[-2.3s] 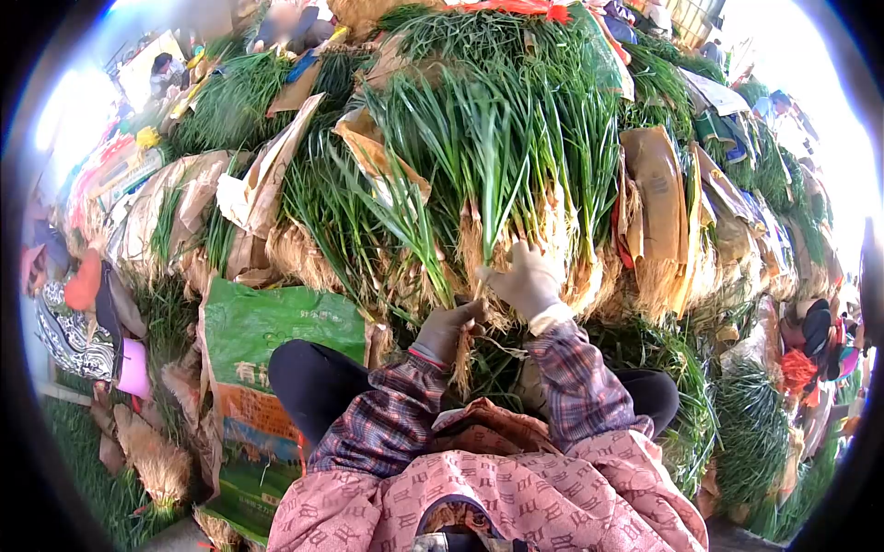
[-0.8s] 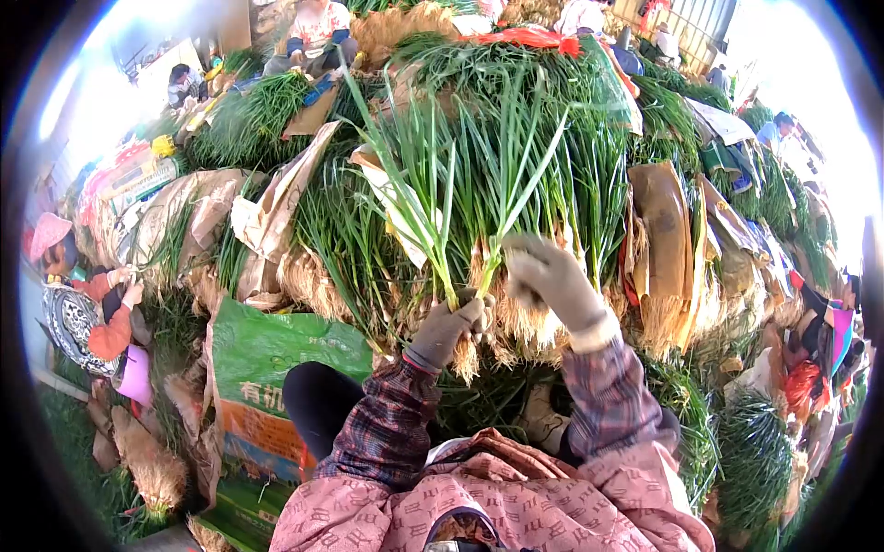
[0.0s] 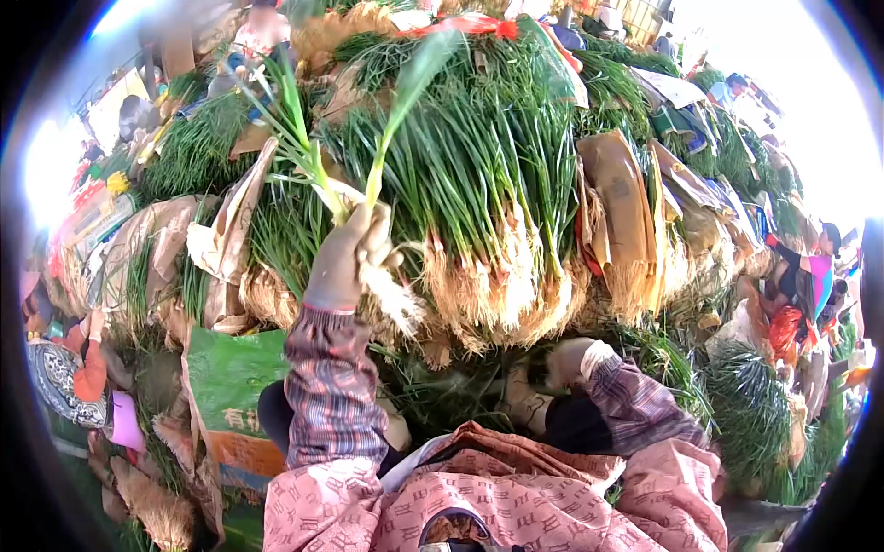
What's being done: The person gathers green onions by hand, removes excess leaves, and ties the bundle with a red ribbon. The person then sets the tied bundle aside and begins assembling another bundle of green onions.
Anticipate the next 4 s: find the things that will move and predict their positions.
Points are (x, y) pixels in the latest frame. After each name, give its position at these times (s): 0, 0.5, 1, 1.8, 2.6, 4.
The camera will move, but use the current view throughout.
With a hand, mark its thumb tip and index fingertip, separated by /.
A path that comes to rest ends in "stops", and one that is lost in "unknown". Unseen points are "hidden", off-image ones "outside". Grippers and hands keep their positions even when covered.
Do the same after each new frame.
bunch of green onions: (343, 190) (415, 260) (423, 273) (406, 275) (410, 267) (420, 238)
left hand: (368, 207)/(391, 228) (435, 274)/(450, 283) (439, 297)/(454, 292) (426, 302)/(430, 318) (417, 301)/(434, 299) (438, 255)/(457, 258)
right hand: (539, 362)/(545, 361) (485, 227)/(493, 233) (450, 271)/(450, 272) (528, 264)/(536, 283) (430, 243)/(429, 254) (484, 263)/(476, 273)

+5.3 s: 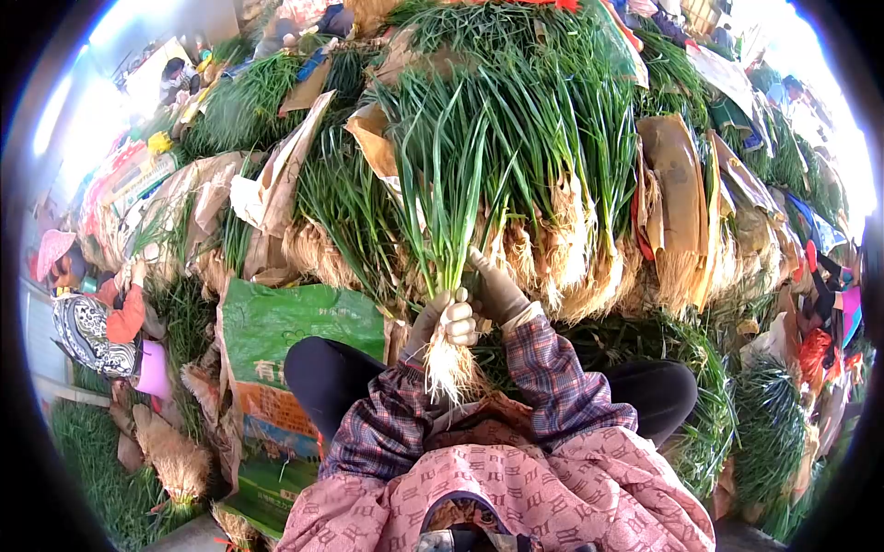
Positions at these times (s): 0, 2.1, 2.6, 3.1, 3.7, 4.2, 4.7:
bunch of green onions: (445, 241) (479, 254) (472, 252) (436, 204) (446, 242) (460, 244) (458, 227)
left hand: (445, 294)/(465, 294) (472, 322)/(460, 316) (453, 313)/(448, 315) (446, 232)/(463, 236) (470, 268)/(481, 277) (489, 291)/(496, 295) (476, 293)/(485, 293)
right hand: (463, 258)/(447, 257) (473, 265)/(482, 256) (627, 210)/(623, 214) (578, 242)/(576, 256) (507, 258)/(512, 246) (502, 230)/(525, 246) (556, 200)/(549, 199)

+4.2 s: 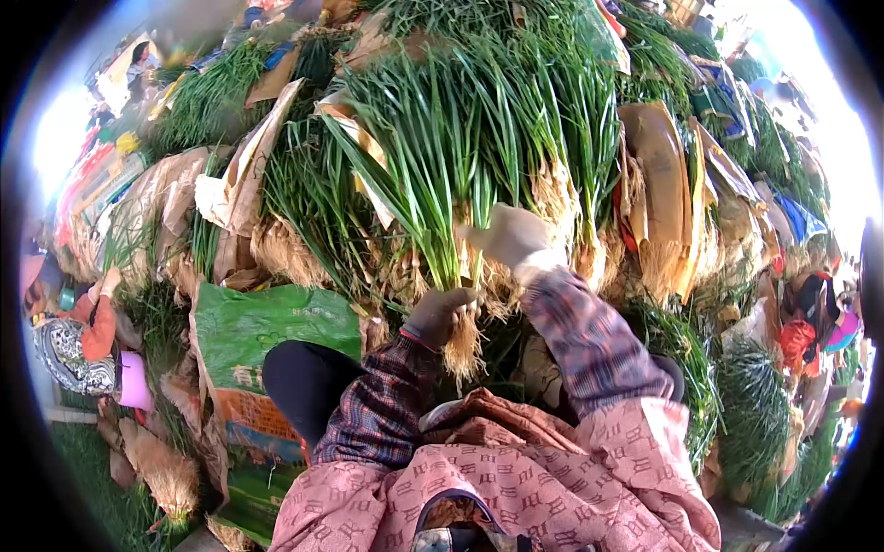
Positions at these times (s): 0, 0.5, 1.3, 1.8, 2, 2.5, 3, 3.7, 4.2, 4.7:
bunch of green onions: (437, 241) (435, 225) (405, 242) (411, 234) (418, 218) (438, 238) (436, 230) (391, 216) (384, 222) (359, 207)
left hand: (469, 292)/(476, 294) (456, 296)/(466, 295) (442, 268)/(461, 280) (446, 295)/(463, 293) (465, 277)/(477, 272) (475, 275)/(502, 284) (462, 296)/(474, 300) (431, 238)/(445, 228) (440, 260)/(445, 248) (413, 243)/(424, 240)
right hand: (482, 225)/(507, 242) (538, 192)/(531, 191) (452, 232)/(461, 228) (541, 187)/(533, 189) (515, 193)/(522, 204) (490, 215)/(484, 220) (513, 201)/(506, 197) (522, 182)/(520, 176) (658, 294)/(662, 287) (458, 173)/(464, 178)

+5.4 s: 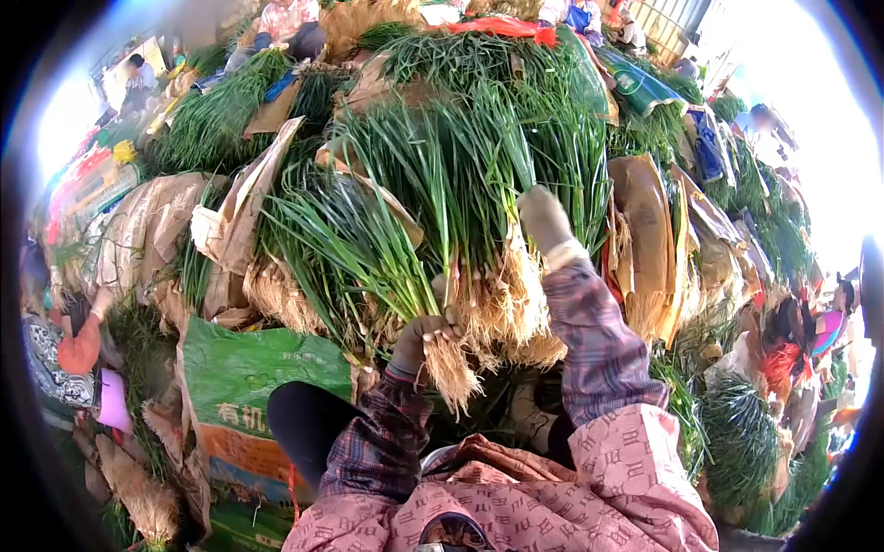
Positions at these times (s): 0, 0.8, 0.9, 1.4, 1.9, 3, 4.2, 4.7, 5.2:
bunch of green onions: (398, 276) (416, 283) (416, 282) (416, 280) (409, 278) (430, 282) (407, 272) (403, 284) (396, 291)
left hand: (426, 326)/(440, 332) (448, 314)/(473, 325) (447, 314)/(472, 327) (423, 333)/(440, 333) (427, 322)/(441, 335) (457, 323)/(469, 332) (440, 310)/(458, 312) (435, 325)/(452, 328) (420, 334)/(434, 340)
right hand: (517, 193)/(523, 199) (470, 276)/(471, 277) (478, 272)/(473, 276) (523, 263)/(500, 256) (512, 254)/(503, 259) (708, 386)/(713, 371) (474, 293)/(481, 300) (439, 292)/(453, 273) (474, 271)/(462, 290)

